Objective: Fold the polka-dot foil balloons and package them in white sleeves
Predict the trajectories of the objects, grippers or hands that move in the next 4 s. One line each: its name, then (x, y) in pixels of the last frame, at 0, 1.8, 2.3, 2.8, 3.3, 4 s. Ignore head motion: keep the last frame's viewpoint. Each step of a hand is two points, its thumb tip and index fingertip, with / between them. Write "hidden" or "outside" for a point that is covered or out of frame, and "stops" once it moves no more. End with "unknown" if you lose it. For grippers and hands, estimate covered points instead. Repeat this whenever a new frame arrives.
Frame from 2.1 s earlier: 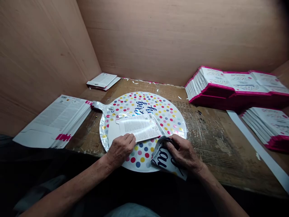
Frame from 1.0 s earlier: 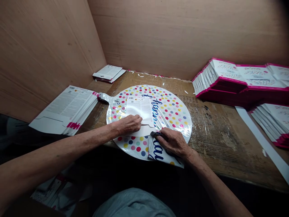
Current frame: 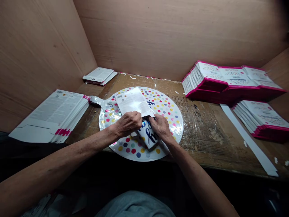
white printed sleeve: (134, 106) (134, 111) (147, 133) (153, 138) (157, 135) (152, 131)
left hand: (136, 118)/(137, 123) (124, 110)/(141, 112) (151, 129)/(151, 119) (152, 132)/(153, 122) (158, 131)/(159, 121) (148, 148)/(145, 151)
right hand: (149, 118)/(150, 123) (137, 131)/(132, 125) (158, 150)/(155, 149) (149, 146)/(152, 147) (171, 170)/(173, 160) (158, 149)/(158, 148)

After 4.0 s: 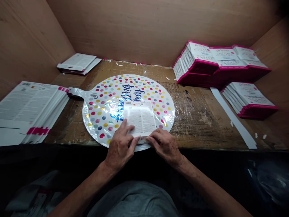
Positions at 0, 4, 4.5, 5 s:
white printed sleeve: (140, 121) (76, 59) stops
polka-dot foil balloon: (123, 105) (125, 105) (132, 106) (129, 109)
left hand: (138, 138)/(136, 142) (87, 112)/(90, 123) (85, 99)/(89, 101) (110, 138)/(117, 131)
right hand: (148, 138)/(149, 137) (86, 96)/(92, 98) (92, 99)/(95, 102) (127, 90)/(131, 95)

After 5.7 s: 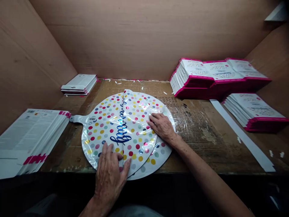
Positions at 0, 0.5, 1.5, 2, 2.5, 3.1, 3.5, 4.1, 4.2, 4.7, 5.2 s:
polka-dot foil balloon: (142, 131) (146, 130) (144, 117) (142, 106) (143, 107) (147, 99) (165, 106) (129, 151) (129, 149) (127, 142) (127, 125)
left hand: (128, 156)/(122, 156) (134, 143)/(124, 148) (118, 117)/(129, 120) (124, 114)/(123, 113) (135, 114)/(130, 106) (130, 113)/(122, 107) (141, 128)/(140, 132) (122, 149)/(110, 160) (118, 140)/(108, 144) (109, 145)/(119, 135) (109, 137)/(108, 133)

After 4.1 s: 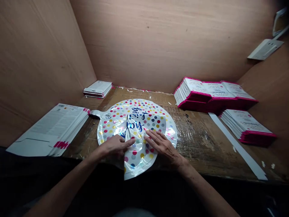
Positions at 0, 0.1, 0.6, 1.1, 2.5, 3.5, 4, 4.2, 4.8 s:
polka-dot foil balloon: (141, 145) (140, 144) (139, 138) (138, 125) (139, 127) (131, 130) (131, 132) (132, 135) (144, 146)
white printed sleeve: (46, 128) (46, 128) (46, 128) (46, 128) (46, 128) (46, 128) (46, 128) (46, 128) (53, 129)
left hand: (136, 142)/(125, 150) (131, 135)/(121, 138) (124, 138)/(132, 132) (123, 133)/(121, 130) (125, 138)/(128, 135) (124, 129)/(117, 123) (128, 130)/(123, 120) (122, 125)/(118, 121) (66, 130)/(60, 132)
right hand: (152, 149)/(145, 138) (151, 148)/(143, 141) (149, 146)/(142, 143) (141, 124)/(147, 130) (148, 132)/(146, 137) (139, 122)/(144, 127) (132, 125)/(133, 122) (133, 129)/(132, 124) (139, 132)/(146, 138)

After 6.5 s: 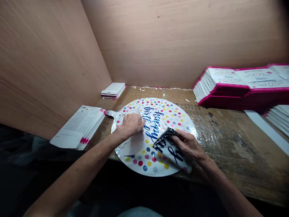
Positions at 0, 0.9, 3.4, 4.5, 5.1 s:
polka-dot foil balloon: (172, 151) (151, 151) (141, 143) hidden hidden
white printed sleeve: (132, 136) (132, 124) (142, 127) (160, 146) (160, 147)
left hand: (141, 120)/(135, 123) (134, 136)/(135, 140) (133, 130)/(158, 130) (160, 147)/(163, 138) (161, 150)/(163, 144)
right hand: (171, 136)/(172, 141) (151, 136)/(153, 132) (143, 151)/(140, 137) (155, 158)/(160, 157) (175, 177)/(167, 168)

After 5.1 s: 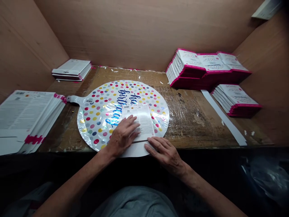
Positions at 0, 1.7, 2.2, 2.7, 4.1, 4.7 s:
white printed sleeve: (137, 128) (105, 104) (79, 72) (93, 69) (60, 65) (60, 65)
polka-dot foil balloon: (121, 113) (121, 113) (121, 113) (121, 113) (128, 115) hidden
left hand: (138, 132)/(140, 126) (102, 117)/(105, 119) (76, 84)/(75, 88) (87, 84)/(89, 92) (83, 126)/(85, 131) (94, 107)/(91, 104)
right hand: (152, 151)/(145, 146) (110, 123)/(112, 124) (109, 159)/(111, 162) (93, 92)/(96, 94) (75, 111)/(76, 111) unknown

